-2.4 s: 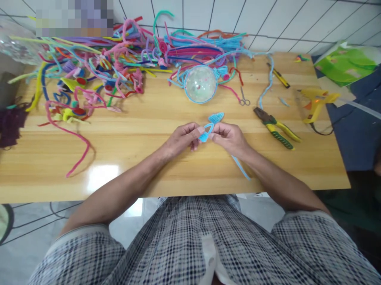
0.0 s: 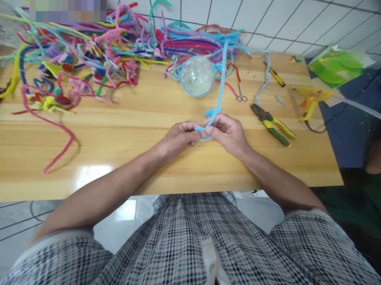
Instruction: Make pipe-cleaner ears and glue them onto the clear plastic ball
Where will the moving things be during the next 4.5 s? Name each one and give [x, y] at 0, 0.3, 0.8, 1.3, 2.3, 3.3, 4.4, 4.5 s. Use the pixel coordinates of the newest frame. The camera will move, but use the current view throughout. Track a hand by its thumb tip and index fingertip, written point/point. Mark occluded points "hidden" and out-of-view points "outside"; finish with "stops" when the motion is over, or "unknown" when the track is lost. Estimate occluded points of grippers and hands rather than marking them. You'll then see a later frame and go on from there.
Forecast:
light blue pipe cleaner ear with loose tail: [205, 131] [205, 134] [206, 135] [204, 133] [199, 126] [201, 125] [203, 129] [203, 129]
left hand: [211, 136]/[200, 137] [209, 136]/[201, 137] [208, 137]/[200, 139] [213, 133]/[197, 138] [202, 119]/[197, 128] [203, 117]/[197, 128] [210, 128]/[197, 133] [209, 128]/[196, 133]
right hand: [201, 128]/[205, 128] [199, 130]/[204, 129] [202, 128]/[208, 130] [202, 127]/[207, 128] [200, 133]/[196, 131] [195, 129]/[206, 134] stops

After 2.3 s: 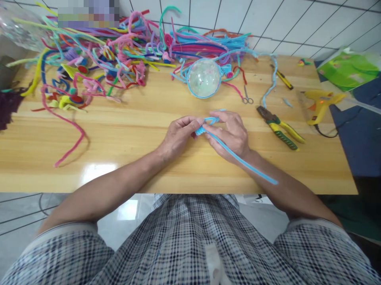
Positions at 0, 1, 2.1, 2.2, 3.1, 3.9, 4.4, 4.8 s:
left hand: [208, 120]/[202, 128] [208, 118]/[202, 128] [215, 128]/[201, 133] [215, 128]/[201, 133] [202, 136]/[212, 126] [217, 132]/[204, 135] [215, 131]/[202, 136] [213, 129]/[203, 134]
right hand: [204, 134]/[201, 132] [200, 129]/[211, 134] [206, 133]/[209, 134] [205, 133]/[211, 135] [211, 131]/[214, 134] [205, 128]/[213, 127] [206, 128]/[213, 126] [210, 122]/[214, 125]

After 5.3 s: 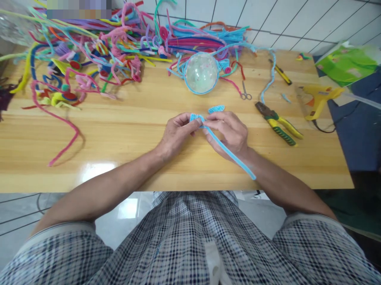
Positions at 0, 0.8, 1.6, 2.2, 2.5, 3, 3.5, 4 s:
left hand: [206, 120]/[199, 126] [204, 114]/[203, 121] [204, 111]/[200, 119] [202, 105]/[201, 117] [212, 120]/[200, 125] [210, 116]/[200, 126] [210, 116]/[197, 128] [211, 118]/[199, 129]
right hand: [204, 130]/[199, 127] [206, 129]/[198, 123] [199, 123]/[206, 127] [198, 124]/[212, 130] [195, 128]/[212, 132] [199, 129]/[213, 132] [203, 129]/[214, 131] [201, 131]/[210, 132]

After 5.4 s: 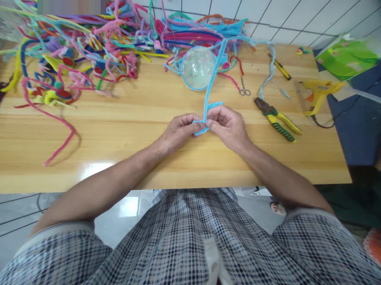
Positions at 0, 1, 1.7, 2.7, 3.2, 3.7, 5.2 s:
light blue pipe cleaner ear with loose tail: [202, 127] [198, 122] [196, 119] [201, 120] [203, 120] [201, 120] [201, 124]
left hand: [211, 125]/[203, 128] [202, 116]/[199, 124] [200, 111]/[195, 121] [195, 113]/[194, 116] [202, 114]/[195, 117] [197, 114]/[193, 116] [201, 128]/[202, 125]
right hand: [200, 122]/[206, 121] [202, 130]/[200, 125] [205, 119]/[207, 114] [198, 120]/[212, 128] [198, 121]/[214, 128] [200, 123]/[214, 128] [200, 120]/[208, 127]

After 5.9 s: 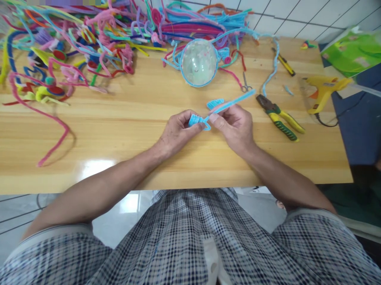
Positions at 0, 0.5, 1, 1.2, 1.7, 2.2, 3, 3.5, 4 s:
light blue pipe cleaner ear with loose tail: [201, 121] [196, 118] [197, 115] [195, 114] [197, 114] [193, 113] [199, 116] stops
left hand: [212, 124]/[198, 128] [206, 118]/[194, 124] [205, 114]/[195, 121] [204, 112]/[197, 120] [204, 109]/[202, 118] [202, 107]/[199, 116] [205, 108]/[201, 114] [209, 113]/[197, 119] [207, 115]/[200, 112]
right hand: [206, 114]/[210, 119] [199, 129]/[201, 126] [201, 129]/[199, 124] [204, 126]/[199, 121] [206, 126]/[198, 122] [208, 121]/[205, 120] [197, 118]/[208, 124] stops

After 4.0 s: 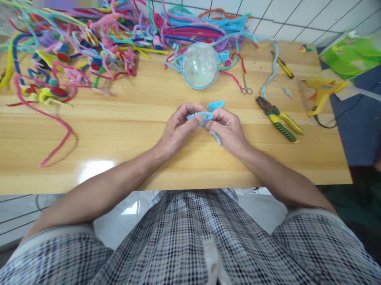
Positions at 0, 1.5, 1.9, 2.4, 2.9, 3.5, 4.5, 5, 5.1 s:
light blue pipe cleaner ear with loose tail: [201, 118] [199, 121] [197, 118] [196, 119] [196, 120] [200, 123] [199, 121] [198, 126] [198, 125]
left hand: [207, 117]/[201, 114] [210, 122]/[199, 125] [203, 113]/[197, 118] [205, 107]/[197, 121] [203, 108]/[196, 119] [206, 114]/[200, 123] [206, 123]/[201, 125] [213, 130]/[200, 133] [210, 127]/[201, 128]
right hand: [199, 120]/[211, 125] [204, 123]/[202, 120] [204, 126]/[197, 121] [204, 126]/[197, 122] [208, 116]/[209, 122] [196, 121]/[210, 127] [204, 113]/[211, 127] [201, 126]/[201, 127] [204, 128]/[198, 127]

